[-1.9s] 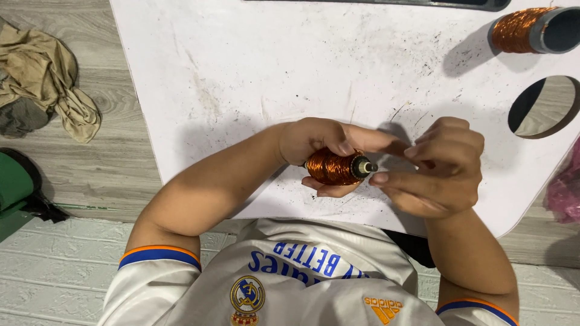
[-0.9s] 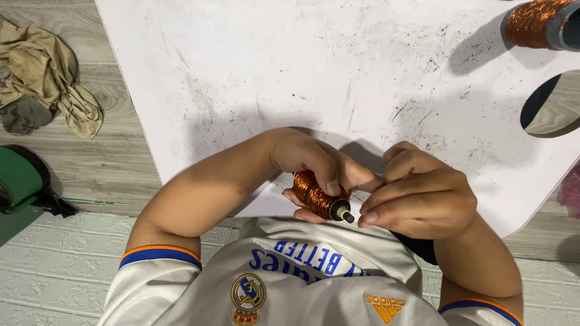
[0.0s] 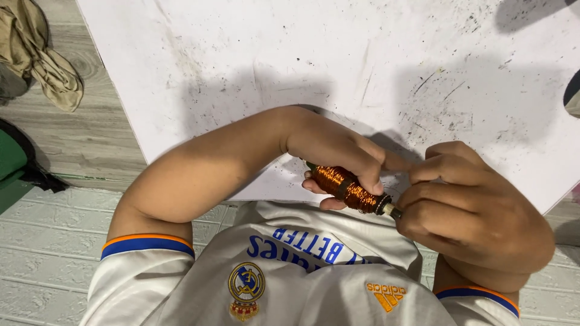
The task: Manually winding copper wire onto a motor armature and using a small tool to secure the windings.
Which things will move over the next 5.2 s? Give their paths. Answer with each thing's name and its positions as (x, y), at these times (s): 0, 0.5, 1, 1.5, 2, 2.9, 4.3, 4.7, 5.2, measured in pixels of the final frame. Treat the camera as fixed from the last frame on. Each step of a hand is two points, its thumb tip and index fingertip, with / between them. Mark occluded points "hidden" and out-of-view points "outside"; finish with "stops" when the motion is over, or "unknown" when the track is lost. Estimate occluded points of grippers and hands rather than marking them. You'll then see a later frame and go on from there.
copper-wound motor armature: (346, 187) (341, 185) (337, 182) (338, 184) (335, 188) (335, 176) (379, 321) outside outside
left hand: (375, 186)/(397, 187) (364, 178)/(420, 167) (357, 170)/(422, 177) (363, 176)/(427, 182) (361, 182)/(423, 184) (351, 169)/(435, 169) outside unknown
right hand: (393, 228)/(409, 230) (392, 228)/(404, 232) (392, 225)/(409, 250) (393, 225)/(404, 238) (389, 231)/(402, 244) (402, 199)/(398, 225) outside outside unknown

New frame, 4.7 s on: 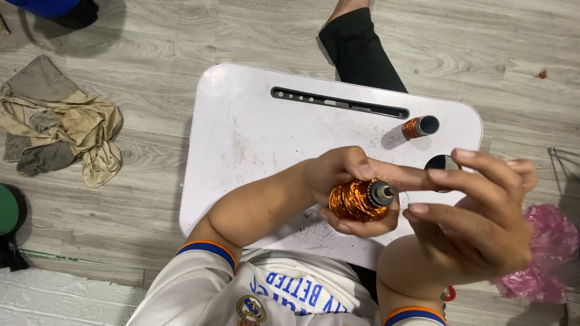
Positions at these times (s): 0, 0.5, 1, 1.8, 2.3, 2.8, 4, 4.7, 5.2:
copper-wound motor armature: (357, 200) (366, 209) (360, 220) (362, 239) (363, 240) (364, 242) (399, 237) (381, 220) (382, 212)
left hand: (371, 175)/(444, 197) (385, 182)/(450, 202) (385, 202)/(454, 215) (388, 230)/(449, 251) (388, 231)/(442, 254) (392, 234)/(448, 258) (406, 256)/(443, 226) (404, 280)/(420, 267) (406, 268)/(418, 263)
right hand: (408, 211)/(417, 213) (407, 213)/(423, 226) (424, 232)/(433, 240) (417, 251)/(425, 263) (418, 257)/(425, 266) (423, 259)/(423, 265) (433, 260)/(432, 260) (446, 268)/(467, 271) (425, 258)/(443, 243)

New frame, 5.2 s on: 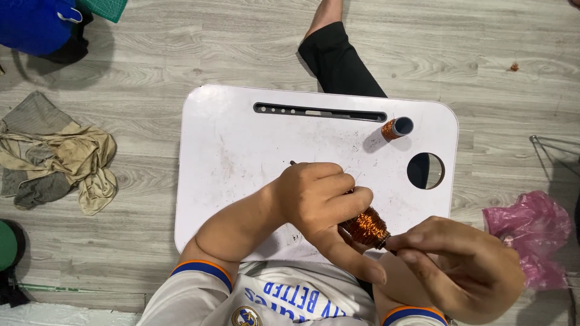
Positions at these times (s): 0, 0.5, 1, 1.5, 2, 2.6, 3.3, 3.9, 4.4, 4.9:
copper-wound motor armature: (357, 218) (356, 213) (357, 208) (354, 215) (359, 223) (362, 225) (363, 236) (363, 245) (360, 243) (355, 244)
left hand: (387, 271)/(390, 262) (387, 259)/(396, 229) (397, 237)/(402, 241) (381, 265)/(368, 213) (378, 202)/(401, 262) (383, 214)/(410, 258) (405, 254)/(410, 289) (399, 258)/(406, 286) (386, 271)/(405, 274) (375, 224)/(394, 255)
right hand: (404, 260)/(416, 243) (418, 241)/(437, 232) (401, 252)/(412, 229) (396, 264)/(397, 271) (390, 257)/(397, 264) (390, 252)/(392, 252) (392, 278)/(400, 253) (390, 263)/(390, 258) (376, 259)/(372, 240) (387, 268)/(392, 249)

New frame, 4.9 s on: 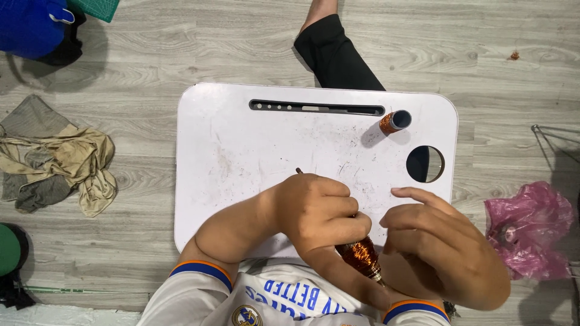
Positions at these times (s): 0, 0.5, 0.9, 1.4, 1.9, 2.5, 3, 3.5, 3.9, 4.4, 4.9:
copper-wound motor armature: (350, 243) (356, 241) (351, 236) (356, 233) (340, 246) (337, 233) (339, 227) (336, 226) (332, 222) stops
left hand: (372, 222)/(390, 255) (350, 290)/(406, 261) (369, 270)/(394, 260) (366, 278)/(400, 264) (342, 276)/(370, 217) (330, 273)/(392, 157) (337, 256)/(407, 152) (331, 257)/(407, 151) (325, 244)/(399, 143) (328, 243)/(403, 142) (326, 244)/(405, 142)
right hand: (384, 267)/(389, 247) (375, 262)/(374, 249) (372, 253)/(368, 241) (384, 249)/(387, 233) (377, 256)/(374, 247) (365, 261)/(364, 249) (371, 253)/(382, 250) (367, 248)/(379, 251) (366, 239)/(374, 243) (361, 252)/(373, 254) (356, 247)/(363, 249)

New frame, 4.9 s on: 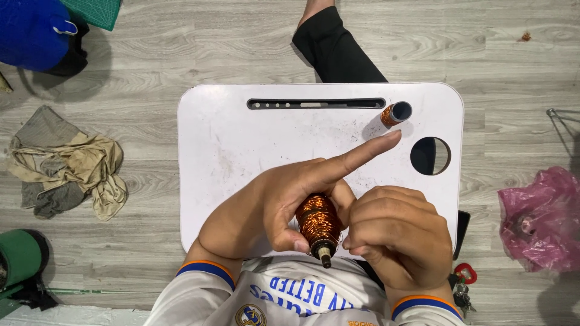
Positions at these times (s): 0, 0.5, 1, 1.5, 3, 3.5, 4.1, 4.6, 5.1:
copper-wound motor armature: (317, 220) (318, 220) (321, 219) (329, 212) (328, 212) (332, 211) (329, 198) stops
left hand: (310, 243)/(391, 135) (310, 243)/(388, 136) (317, 244)/(392, 140) (319, 215)/(418, 165) (320, 215)/(418, 169) (323, 212)/(418, 169) (327, 181)/(423, 176) (323, 183)/(422, 168) (319, 193)/(411, 148)
right hand: (342, 245)/(350, 247) (344, 237)/(354, 244) (343, 226)/(352, 234) (351, 218)/(355, 215) (348, 219)/(357, 217) (348, 220)/(356, 214) (365, 214)/(372, 203) (354, 230)/(361, 210) (353, 221)/(357, 201)

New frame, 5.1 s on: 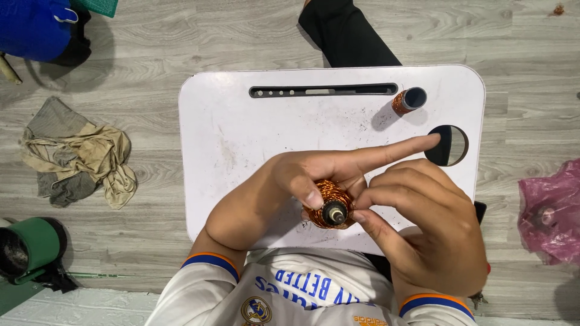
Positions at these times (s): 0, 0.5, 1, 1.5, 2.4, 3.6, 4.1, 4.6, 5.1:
copper-wound motor armature: (328, 204) (320, 205) (320, 191) (321, 170) (332, 161) (326, 128) (321, 135) (325, 137) (321, 146)
left hand: (315, 199)/(423, 143) (303, 203)/(423, 142) (309, 192)/(346, 199) (314, 169)/(350, 169) (335, 160)/(355, 148) (329, 147)/(334, 119) (319, 145)/(330, 115) (322, 154)/(336, 107) (309, 164)/(326, 125)
right hand: (355, 225)/(359, 205) (348, 223)/(345, 206) (362, 242)/(358, 228) (350, 177)/(365, 162) (370, 186)/(360, 176) unknown

